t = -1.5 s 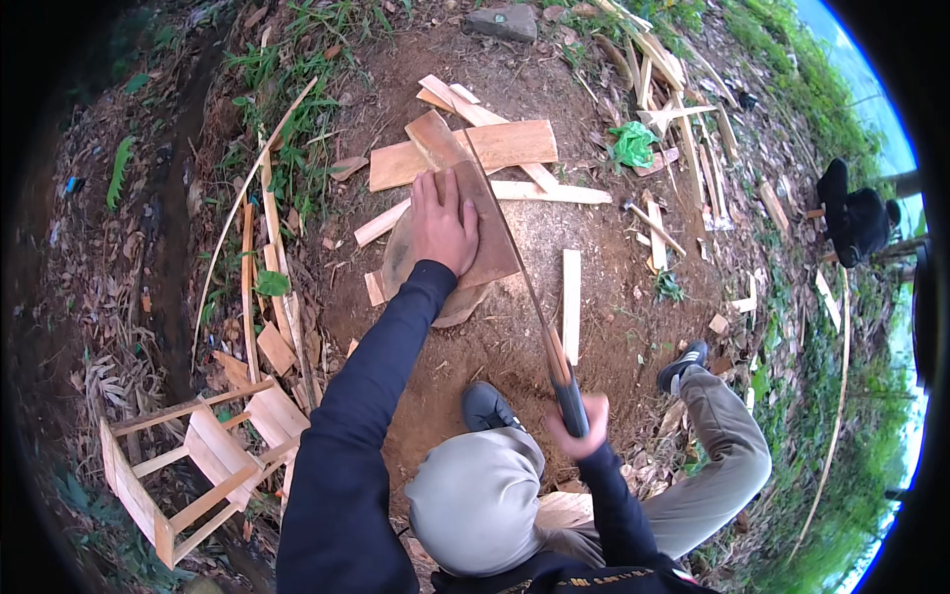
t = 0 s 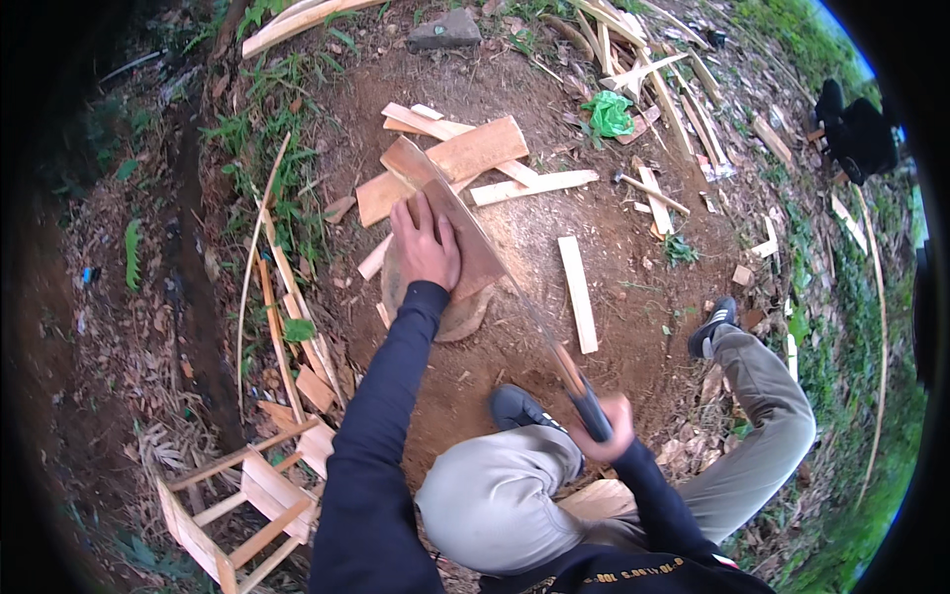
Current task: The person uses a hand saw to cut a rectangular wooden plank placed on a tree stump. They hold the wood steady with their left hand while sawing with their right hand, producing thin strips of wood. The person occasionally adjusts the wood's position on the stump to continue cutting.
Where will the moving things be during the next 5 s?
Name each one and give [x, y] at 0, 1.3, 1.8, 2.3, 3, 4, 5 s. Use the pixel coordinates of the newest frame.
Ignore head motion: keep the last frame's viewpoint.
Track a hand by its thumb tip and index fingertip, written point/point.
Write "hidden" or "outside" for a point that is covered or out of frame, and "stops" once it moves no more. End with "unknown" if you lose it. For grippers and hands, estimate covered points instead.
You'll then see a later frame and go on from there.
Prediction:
hand saw with black grip: [540, 327] [546, 312] [536, 299] [556, 342] [619, 292] [617, 287] [543, 303]
wide reddish-brown wooden board: [451, 241] [463, 243] [466, 239] [463, 242] [440, 242] [426, 225] [455, 232]
left hand: [449, 218]/[427, 194] [450, 219]/[429, 195] [452, 214]/[432, 189] [447, 216]/[427, 193] [403, 215]/[397, 215] [390, 209]/[385, 215] [445, 216]/[415, 192]
right hand: [576, 426]/[587, 427] [590, 428]/[600, 431] [567, 399]/[584, 407] [594, 456]/[601, 456] [638, 412]/[647, 417] [632, 406]/[641, 415] [586, 406]/[588, 408]

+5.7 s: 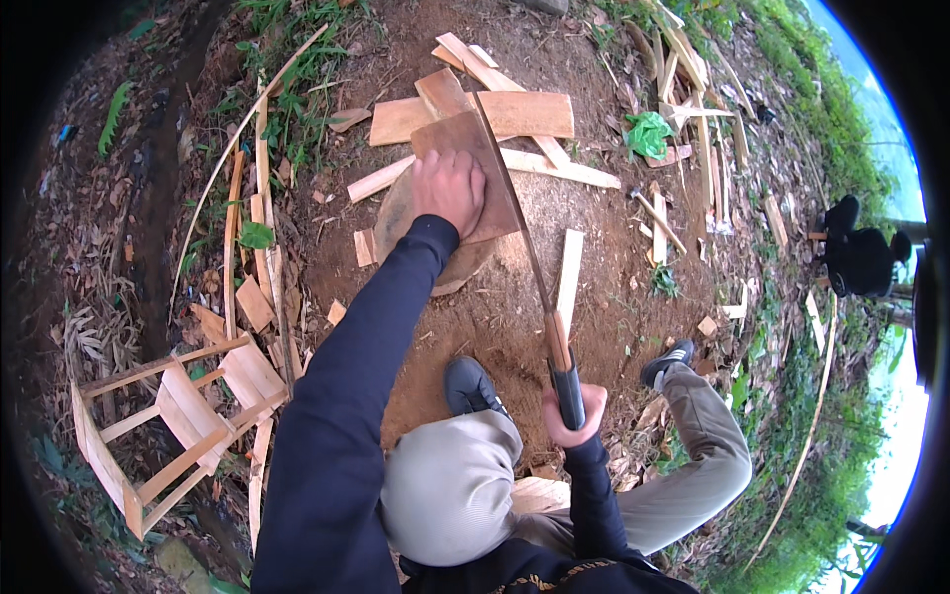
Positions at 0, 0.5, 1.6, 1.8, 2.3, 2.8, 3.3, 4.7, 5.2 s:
hand saw with black grip: [542, 288] [542, 318] [586, 290] [572, 271] [599, 296] [584, 356] [553, 366] [532, 364] [543, 376]
wide reddish-brown wooden board: [468, 178] [466, 181] [459, 172] [463, 171] [453, 139] [451, 173] [448, 156] [449, 187] [444, 185]
left hand: [477, 166]/[468, 171] [474, 167]/[463, 173] [473, 162]/[462, 168] [487, 175]/[465, 174] [437, 137]/[422, 128] [439, 161]/[445, 126] [433, 153]/[428, 126] [437, 205]/[459, 182] [428, 208]/[448, 175]
right hand: [549, 405]/[551, 406] [547, 437]/[552, 439] [583, 417]/[589, 420] [587, 407]/[595, 414] [595, 437]/[600, 444] [575, 471]/[581, 476] [548, 478]/[551, 475] [532, 483]/[537, 480] [544, 496]/[547, 493]

